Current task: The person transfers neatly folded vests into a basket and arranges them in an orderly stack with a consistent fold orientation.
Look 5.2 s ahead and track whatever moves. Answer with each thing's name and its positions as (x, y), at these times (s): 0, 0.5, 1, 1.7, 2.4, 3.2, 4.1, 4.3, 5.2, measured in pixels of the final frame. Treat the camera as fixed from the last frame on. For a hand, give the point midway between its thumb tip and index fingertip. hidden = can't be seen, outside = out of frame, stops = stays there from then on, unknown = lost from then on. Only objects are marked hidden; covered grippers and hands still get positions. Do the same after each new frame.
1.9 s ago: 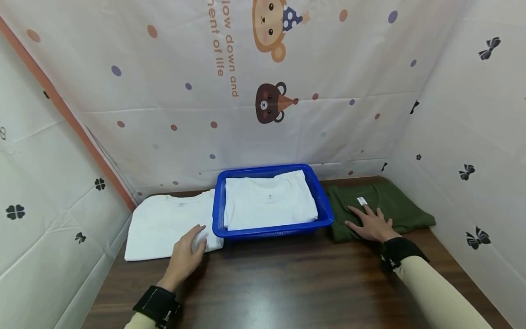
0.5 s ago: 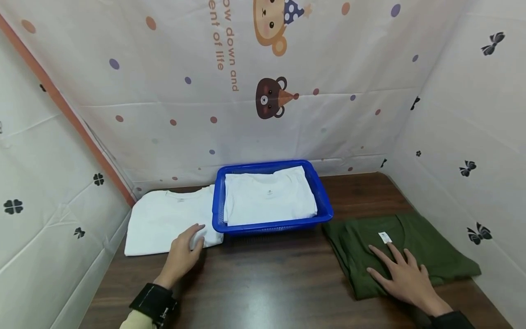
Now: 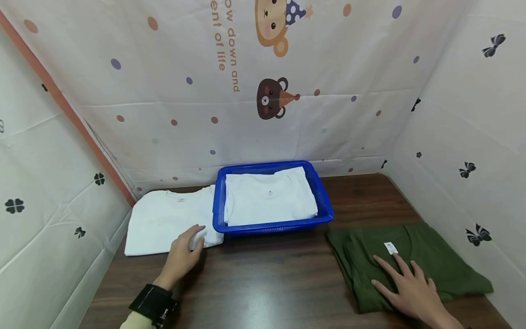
folded dark green shirt: (403, 264) (402, 270) (399, 270) (382, 277) (344, 284) (300, 292) (272, 296) (272, 296) (276, 296)
left hand: (203, 235) (201, 237) (197, 241) (195, 244) (202, 255) (214, 270) (222, 261) (229, 266) (243, 261)
right hand: (377, 271) (419, 247) (426, 243) (412, 248) (385, 260) (350, 275) (321, 277) (320, 276) (312, 272)

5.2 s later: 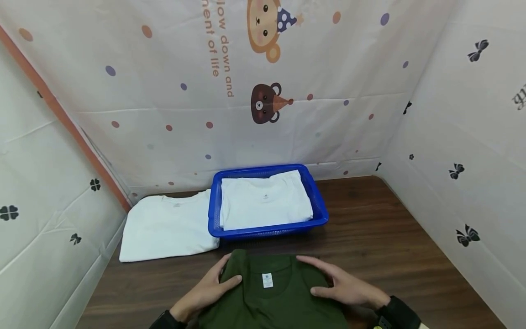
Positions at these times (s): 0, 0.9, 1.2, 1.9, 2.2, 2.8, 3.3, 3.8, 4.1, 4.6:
folded dark green shirt: (272, 300) (272, 294) (272, 289) (273, 286) (273, 286) (271, 279) (266, 256) (265, 236) (266, 223) (265, 213)
left hand: (239, 265) (232, 265) (227, 268) (216, 271) (218, 281) (218, 270) (215, 247) (210, 235) (211, 227) (211, 218)
right hand: (307, 275) (307, 277) (312, 274) (315, 271) (315, 270) (320, 268) (319, 255) (322, 229) (321, 212) (318, 202)

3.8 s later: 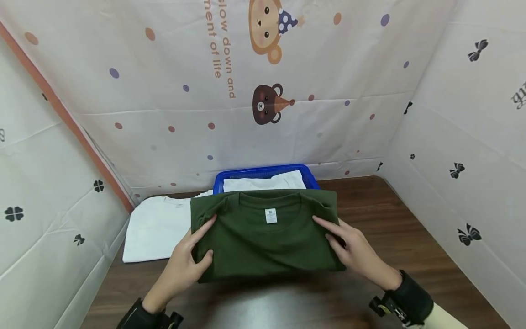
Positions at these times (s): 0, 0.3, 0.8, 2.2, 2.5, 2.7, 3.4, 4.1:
folded dark green shirt: (268, 236) (269, 223) (267, 213) (265, 189) (264, 190) (265, 192) (267, 198) (269, 202)
left hand: (213, 235) (214, 227) (214, 218) (218, 189) (218, 190) (222, 192) (229, 198) (231, 201)
right hand: (324, 229) (323, 212) (320, 202) (311, 184) (309, 184) (309, 186) (306, 186) (306, 189)

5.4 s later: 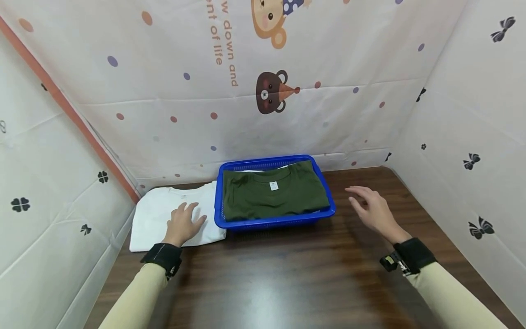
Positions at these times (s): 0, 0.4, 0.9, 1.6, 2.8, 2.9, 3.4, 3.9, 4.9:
folded white shirt: (176, 217) (177, 217) (174, 221) (168, 246) (167, 277) (167, 278) (167, 279) (168, 279) (212, 278)
left hand: (200, 212) (199, 220) (197, 227) (190, 253) (191, 287) (191, 288) (132, 258) (135, 260) (178, 272)
right hand: (351, 196) (359, 207) (355, 217) (351, 223) (341, 227) (341, 226) (340, 229) (341, 233) (347, 237)

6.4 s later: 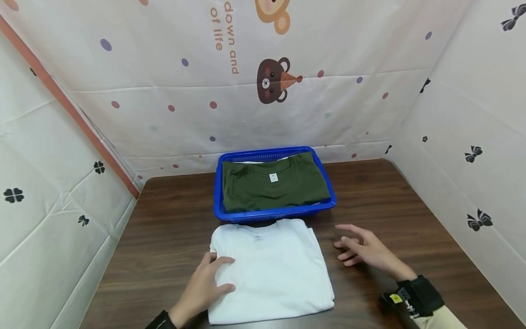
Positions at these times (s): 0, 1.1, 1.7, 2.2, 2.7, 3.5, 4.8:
folded white shirt: (270, 270) (284, 269) (279, 267) (280, 268) (287, 266) (286, 254) (260, 190)
left hand: (235, 279) (251, 260) (242, 255) (247, 256) (249, 260) (240, 242) (225, 212)
right hand: (343, 234) (322, 236) (309, 252) (309, 247) (322, 246) (331, 232) (300, 163)

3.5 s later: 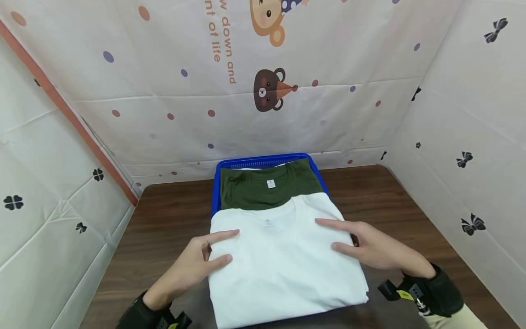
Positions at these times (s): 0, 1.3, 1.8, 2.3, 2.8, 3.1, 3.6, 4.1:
folded white shirt: (283, 260) (257, 196) (251, 181) (261, 168) (267, 168) (269, 171) (268, 184) (267, 189)
left hand: (237, 248) (222, 218) (212, 189) (219, 170) (226, 167) (228, 169) (229, 183) (232, 188)
right hand: (327, 237) (295, 169) (292, 166) (304, 155) (312, 153) (313, 155) (306, 170) (306, 177)

